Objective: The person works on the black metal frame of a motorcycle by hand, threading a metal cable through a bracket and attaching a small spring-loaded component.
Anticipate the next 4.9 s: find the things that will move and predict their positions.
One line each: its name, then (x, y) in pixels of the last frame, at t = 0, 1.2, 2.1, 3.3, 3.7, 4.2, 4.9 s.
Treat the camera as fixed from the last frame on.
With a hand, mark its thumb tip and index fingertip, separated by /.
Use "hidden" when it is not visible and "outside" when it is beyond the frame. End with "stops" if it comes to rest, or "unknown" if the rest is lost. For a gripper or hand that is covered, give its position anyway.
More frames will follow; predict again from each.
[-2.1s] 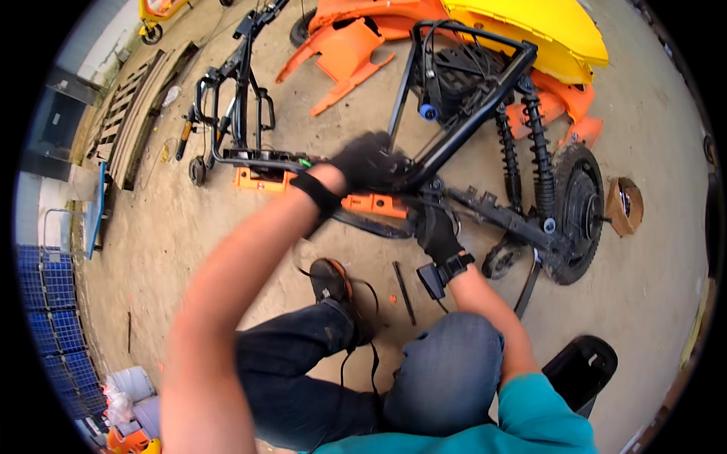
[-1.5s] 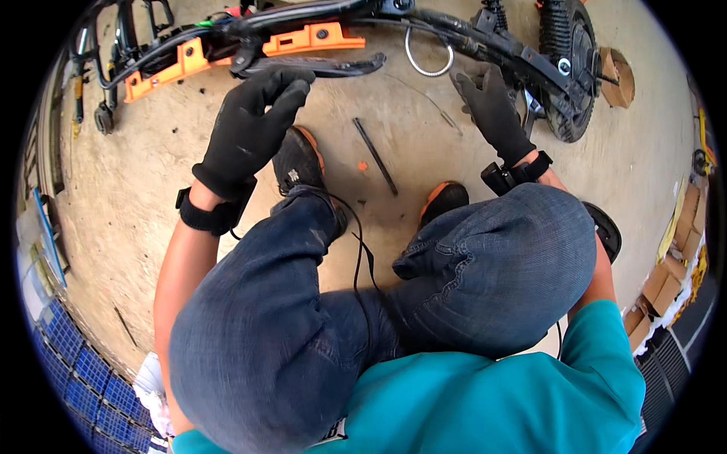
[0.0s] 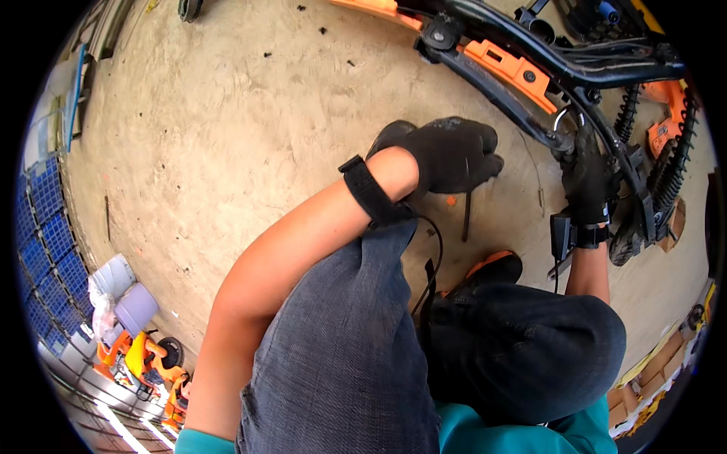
looped silver metal-sheathed cable: (561, 117) (561, 129) (573, 151) (557, 140) (562, 136) (561, 137) (549, 139)
left hand: (495, 165)/(483, 154) outside (475, 25)/(491, 13) (541, 11)/(520, 19) outside/(524, 21) (538, 27)/(528, 23) (487, 40)/(499, 51)
right hand: (573, 150)/(576, 121) (573, 144)/(559, 141) (582, 157)/(560, 147) (577, 149)/(561, 143) (581, 149)/(563, 142) (581, 155)/(564, 147) (560, 159)/(558, 137)

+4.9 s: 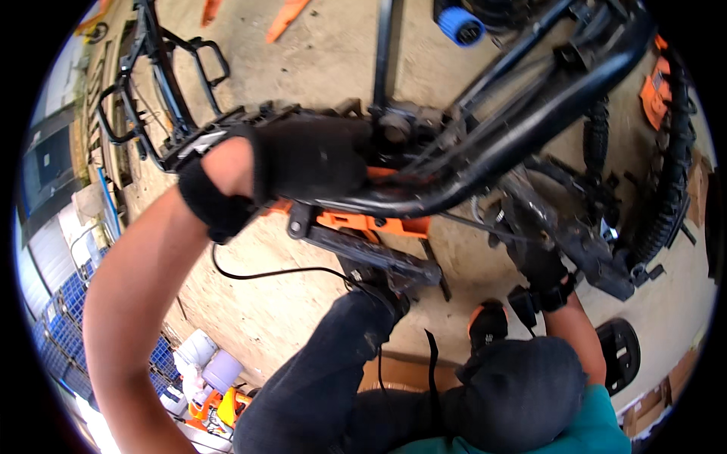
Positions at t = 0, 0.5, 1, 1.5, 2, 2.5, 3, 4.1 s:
looped silver metal-sheathed cable: (477, 212) (475, 206) (478, 207) (477, 208) (479, 206) (476, 209) (466, 197) (485, 189)
left hand: (352, 172)/(377, 164) (315, 187)/(353, 135) (401, 91)/(380, 120) (349, 76)/(366, 129) (377, 129)/(338, 97) (394, 107)/(350, 81) (365, 60)/(351, 59) (346, 48)/(351, 49)
right hand: (506, 217)/(500, 190) (502, 225)/(497, 199) (508, 209)/(499, 195) (504, 218)/(499, 189) (508, 201)/(495, 201) (501, 203)/(492, 198) (490, 207)/(489, 183) (479, 212)/(486, 184)

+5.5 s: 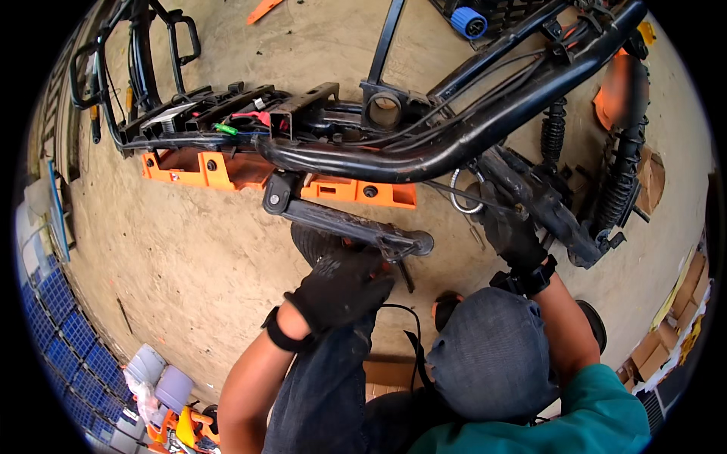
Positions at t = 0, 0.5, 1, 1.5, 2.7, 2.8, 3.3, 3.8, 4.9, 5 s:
small coil spring with long wire hook: (473, 230) (473, 230) (473, 230) (461, 235) (538, 311) (546, 321) outside (123, 260) hidden hidden
left hand: (386, 284)/(382, 271) (348, 247)/(350, 229) (377, 253)/(371, 238) (409, 271)/(406, 250) (439, 288)/(454, 244) (442, 282)/(455, 241) (460, 278)/(461, 254) (382, 242)/(381, 198) (302, 118)/(285, 74) (306, 118)/(294, 73)
right hand: (481, 206)/(476, 180) (500, 244)/(492, 231) (462, 229)/(470, 207) (466, 241)/(464, 221) (547, 265)/(541, 247) (555, 255)/(548, 240) (569, 242)/(553, 219) (611, 135)/(574, 95) (356, 118)/(338, 96) (355, 119)/(335, 97)

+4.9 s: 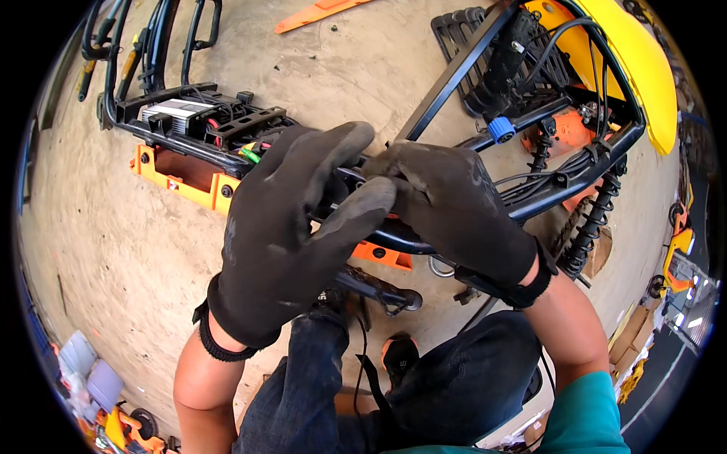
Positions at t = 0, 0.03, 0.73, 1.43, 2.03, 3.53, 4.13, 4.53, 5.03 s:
looped silver metal-sheathed cable: (441, 272) (441, 272) (441, 272) (459, 263) (464, 261) (451, 244) (457, 252) stops
left hand: (366, 192)/(360, 140) (367, 191)/(366, 141) (364, 174)/(361, 176) (350, 176)/(344, 182) (349, 194)/(343, 192) (338, 189)/(331, 182) (337, 195)/(329, 190) (331, 194)/(323, 190) (312, 163)/(307, 159)
right hand: (393, 191)/(383, 167) (391, 192)/(380, 167) (425, 335)/(421, 323) (433, 241)/(407, 230) (435, 238)/(410, 214) (460, 250)/(456, 240) (444, 246)/(436, 230) (445, 246)/(436, 230) (421, 250)/(429, 232)

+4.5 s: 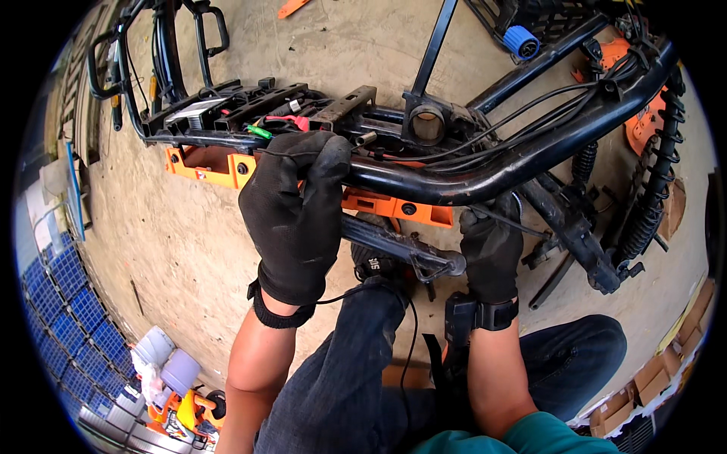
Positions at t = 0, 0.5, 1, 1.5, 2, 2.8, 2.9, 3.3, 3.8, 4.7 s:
small coil spring with long wire hook: (361, 140) (359, 143) (361, 136) (300, 148) (306, 160) (293, 126) (295, 124) (313, 147) (277, 200) (261, 151)
looped silver metal-sheathed cable: (517, 204) (517, 206) (519, 204) (518, 205) (521, 206) (501, 183) (499, 180) hidden hidden hidden
left hand: (337, 149)/(331, 147) (304, 120)/(301, 118) (292, 139)/(289, 131) (177, 148)/(202, 132) (194, 158)/(214, 139) (221, 147)/(231, 118) (200, 142)/(225, 114) (182, 157)/(205, 125) (155, 170)/(175, 137) (271, 168)/(290, 158)
right hand: (503, 201)/(492, 183) (476, 207)/(482, 186) (509, 204)/(494, 186) (511, 200)/(491, 179) (492, 191)/(486, 174) (493, 197)/(478, 174) (491, 193)/(476, 172) (457, 199)/(465, 181) (458, 202)/(462, 185) (463, 214)/(465, 210)

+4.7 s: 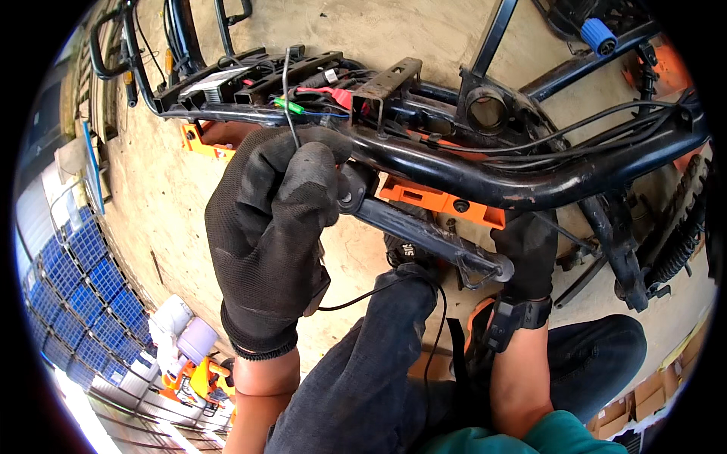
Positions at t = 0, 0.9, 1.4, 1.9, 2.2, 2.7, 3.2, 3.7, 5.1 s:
small coil spring with long wire hook: (294, 134) (375, 147) (368, 131) (387, 131) (390, 129) (394, 132) (408, 112) (288, 170) (470, 125)
left hand: (309, 158)/(331, 143) (384, 175)/(396, 153) (375, 158)/(386, 138) (397, 160)/(405, 137) (402, 156)/(408, 134) (405, 163)/(410, 139) (413, 138)/(420, 128) (118, 95)/(183, 24) (423, 80)/(434, 70)
right hand: (507, 208)/(510, 203) (507, 193)/(510, 188) (504, 183)/(496, 183) (488, 189)/(491, 179) (482, 187)/(484, 176) (502, 177)/(495, 167) unknown

